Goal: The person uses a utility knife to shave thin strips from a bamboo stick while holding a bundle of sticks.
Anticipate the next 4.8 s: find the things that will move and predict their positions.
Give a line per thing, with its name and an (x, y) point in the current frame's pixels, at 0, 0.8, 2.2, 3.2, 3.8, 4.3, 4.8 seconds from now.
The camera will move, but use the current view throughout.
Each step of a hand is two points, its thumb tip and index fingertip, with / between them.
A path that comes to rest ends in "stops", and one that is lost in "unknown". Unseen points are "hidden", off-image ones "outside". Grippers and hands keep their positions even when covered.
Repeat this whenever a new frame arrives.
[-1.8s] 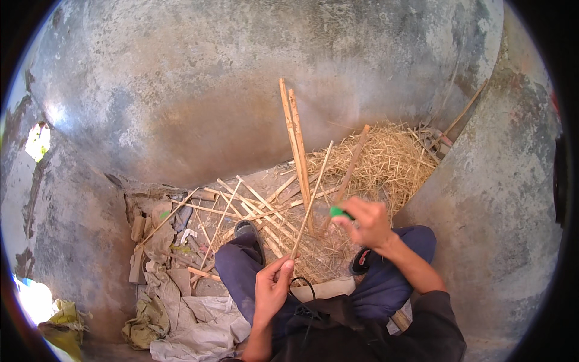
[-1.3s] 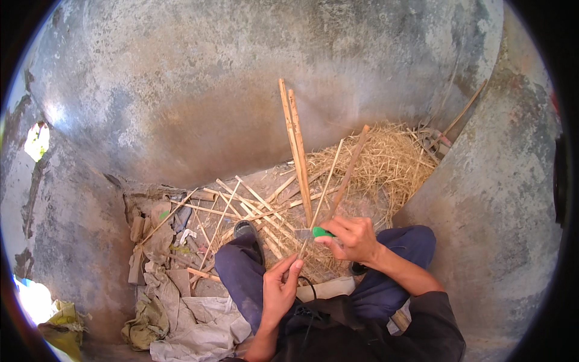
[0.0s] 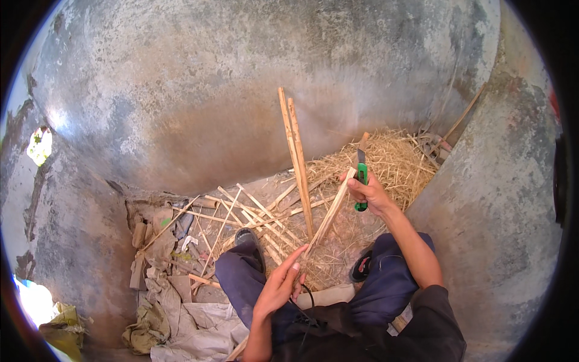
green utility knife: (362, 177) (328, 228) (339, 205) (370, 152) (326, 227) (341, 195) (339, 211)
flat bamboo strip: (321, 231) (320, 211) (305, 227) (315, 242) (310, 235) (312, 237) (310, 244)
left hand: (300, 266)/(305, 247) (303, 261)/(298, 246) (296, 269)/(287, 257) (299, 285)/(290, 274) (302, 272)/(292, 258) (302, 276)/(291, 264) (293, 279)/(299, 271)
right hand: (348, 180)/(340, 179) (322, 235)/(331, 223) (333, 208)/(339, 201) (361, 158)/(365, 158) (321, 233)/(327, 224) (335, 203)/(339, 194) (333, 215)/(337, 209)

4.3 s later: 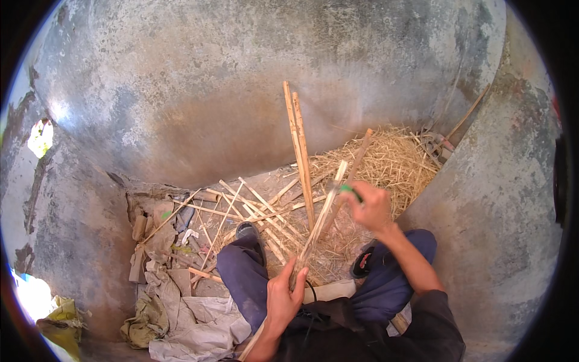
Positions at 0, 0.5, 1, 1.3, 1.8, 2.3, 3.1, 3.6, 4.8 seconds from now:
green utility knife: (346, 189) (344, 205) (325, 232) (371, 165) (331, 225) (317, 247) (320, 252) (348, 204) (367, 187)
flat bamboo strip: (317, 231) (314, 238) (318, 224) (322, 250) (312, 230) (319, 218) (323, 221) (319, 235) (330, 231)
left hand: (305, 270)/(295, 258) (297, 273)/(302, 264) (298, 268)/(307, 261) (299, 285)/(307, 277) (297, 266)/(306, 258) (306, 260)/(308, 261) (308, 261)/(309, 262) (305, 271)/(311, 268) (328, 251)/(317, 234)
right hand: (340, 196)/(344, 188) (338, 209)/(342, 202) (322, 236)/(328, 226) (363, 169)/(367, 171) (329, 230)/(331, 222) (315, 254)/(319, 244) (317, 258)/(322, 249) (345, 208)/(348, 204) (348, 195)/(344, 185)

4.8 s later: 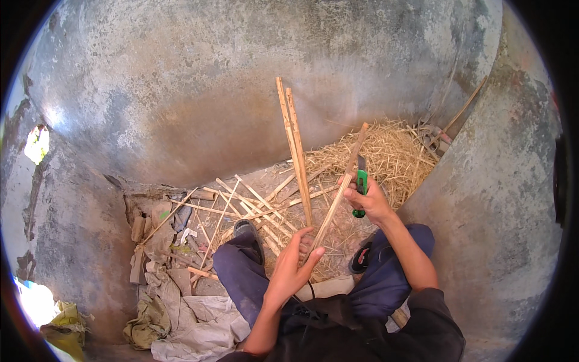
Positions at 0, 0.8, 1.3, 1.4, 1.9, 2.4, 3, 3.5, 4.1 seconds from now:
green utility knife: (361, 183) (333, 210) (391, 146) (375, 162) (325, 227) (350, 185) (323, 230) (327, 205) (338, 223)
flat bamboo strip: (324, 228) (318, 222) (313, 237) (307, 233) (317, 217) (316, 233) (317, 219) (305, 226) (304, 235)
left hand: (322, 249)/(312, 232) (315, 232)/(319, 228) (304, 254)/(312, 252) (302, 252)/(310, 249) (309, 244)/(313, 241) (308, 254)/(318, 253) (307, 246)/(319, 249) (298, 246)/(309, 248) (302, 253)/(302, 251)
right hand: (342, 191)/(338, 181) (329, 218)/(332, 205) (378, 152)/(379, 148) (366, 168)/(368, 162) (322, 234)/(325, 222) (350, 188)/(352, 184) (322, 236)/(324, 226) (323, 212)/(327, 201) (332, 229)/(335, 219)

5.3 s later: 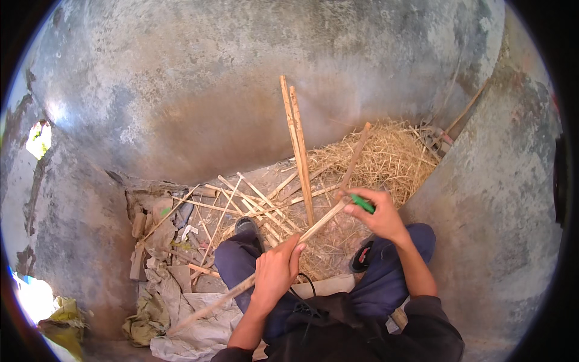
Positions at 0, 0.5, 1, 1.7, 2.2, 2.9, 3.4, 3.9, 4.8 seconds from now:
green utility knife: (358, 201) (393, 195) (370, 205) (329, 236) (327, 229) (348, 206) (324, 231) (348, 192) (373, 172)
flat bamboo strip: (308, 233) (293, 227) (311, 226) (324, 214) (320, 210) (315, 215) (324, 210) (322, 222) (330, 217)
left hand: (302, 246)/(299, 239) (299, 244)/(284, 214) (302, 245)/(288, 256) (317, 244)/(308, 252) (310, 248)/(305, 256) (307, 251)/(304, 261) (316, 245)/(305, 252) (309, 260)/(300, 268) (318, 254)/(319, 263)
right hand: (347, 205)/(347, 193) (375, 195)/(369, 198) (368, 209)/(367, 203) (325, 243)/(333, 232) (331, 227)/(335, 216) (337, 212)/(344, 202) (319, 240)/(327, 228) (350, 193)/(359, 187) (357, 171)/(353, 178)

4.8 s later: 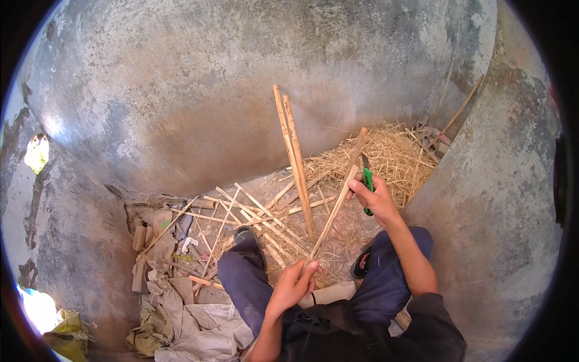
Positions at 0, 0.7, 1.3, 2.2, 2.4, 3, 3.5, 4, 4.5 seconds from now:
green utility knife: (367, 181) (322, 229) (366, 165) (363, 190) (360, 192) (328, 224) (327, 217) (346, 193) (319, 228)
flat bamboo strip: (327, 228) (313, 214) (320, 235) (323, 235) (324, 230) (318, 214) (312, 229) (306, 237) (316, 215)
left hand: (316, 265)/(317, 273) (307, 250)/(308, 262) (307, 271)/(307, 286) (313, 258)/(312, 253) (318, 249)/(322, 251) (313, 240)/(316, 245) (309, 245)/(313, 252) (303, 257)/(306, 264) (307, 246)/(308, 247)
right hand: (351, 181)/(347, 188) (319, 236)/(324, 224) (367, 170)/(369, 166) (344, 194)/(339, 196) (341, 197)/(336, 196) (323, 233)/(329, 222) (323, 223)/(329, 212) (340, 198)/(345, 192) (317, 235)/(321, 224)

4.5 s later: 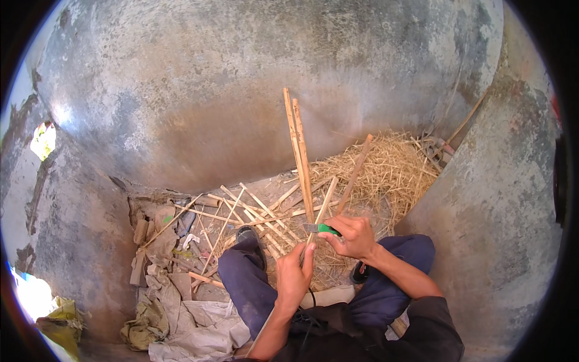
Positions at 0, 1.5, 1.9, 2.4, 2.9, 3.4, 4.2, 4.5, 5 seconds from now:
green utility knife: (324, 229) (330, 233) (324, 237) (371, 182) (328, 240) (330, 237) (329, 237) (325, 240) (356, 197)
flat bamboo strip: (321, 216) (321, 221) (322, 221) (313, 246) (323, 229) (323, 228) (319, 224) (321, 224) (305, 241)
left hand: (311, 246)/(311, 247) (308, 256)/(310, 245) (311, 252)/(311, 242) (303, 273)/(303, 264) (312, 262)/(307, 253) (313, 261)/(306, 254) (306, 256)/(309, 258) (310, 256)/(310, 257) (297, 265)/(303, 272)
right hand: (321, 235)/(326, 225) (324, 238)/(330, 230) (320, 243)/(325, 234) (366, 182)/(370, 182) (324, 247)/(331, 239) (326, 243)/(332, 234) (325, 244)/(333, 234) (321, 246)/(328, 237) (352, 200)/(355, 198)

